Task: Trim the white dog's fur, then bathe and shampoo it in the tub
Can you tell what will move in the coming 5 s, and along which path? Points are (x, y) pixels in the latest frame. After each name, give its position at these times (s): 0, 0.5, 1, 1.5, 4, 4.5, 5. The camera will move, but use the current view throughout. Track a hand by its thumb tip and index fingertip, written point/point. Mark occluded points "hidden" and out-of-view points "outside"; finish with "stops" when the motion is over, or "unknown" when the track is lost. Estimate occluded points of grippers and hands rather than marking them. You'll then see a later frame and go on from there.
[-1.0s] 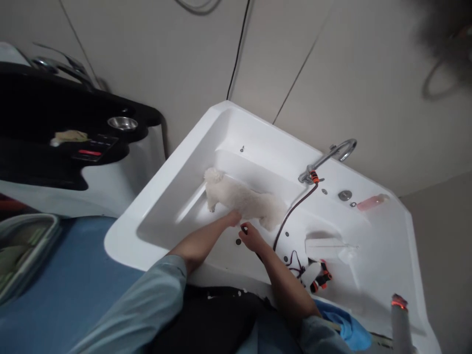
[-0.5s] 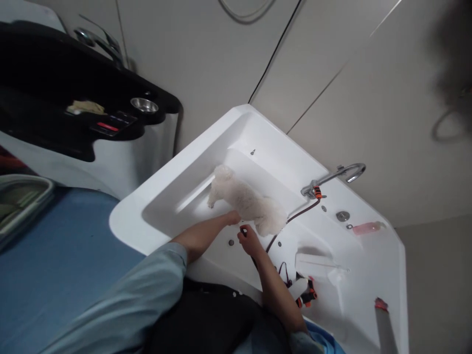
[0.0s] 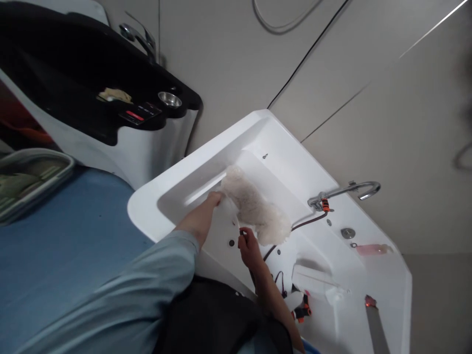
small white dog: (253, 206) (251, 205) (249, 202) (246, 199) (249, 203) (253, 208) (254, 213)
spray nozzle with dark hose: (243, 233) (246, 232) (258, 229) (265, 232) (254, 231) (255, 232) (248, 235)
right hand: (240, 237)/(237, 231) (244, 235)/(242, 229) (257, 229)/(254, 226) (265, 227)/(262, 227) (250, 229)/(247, 230) (254, 230)/(251, 229) (247, 234)/(244, 232)

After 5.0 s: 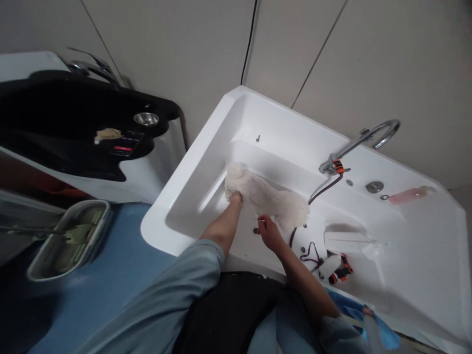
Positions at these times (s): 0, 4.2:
left hand: (240, 190)/(237, 190) (226, 184)/(227, 187)

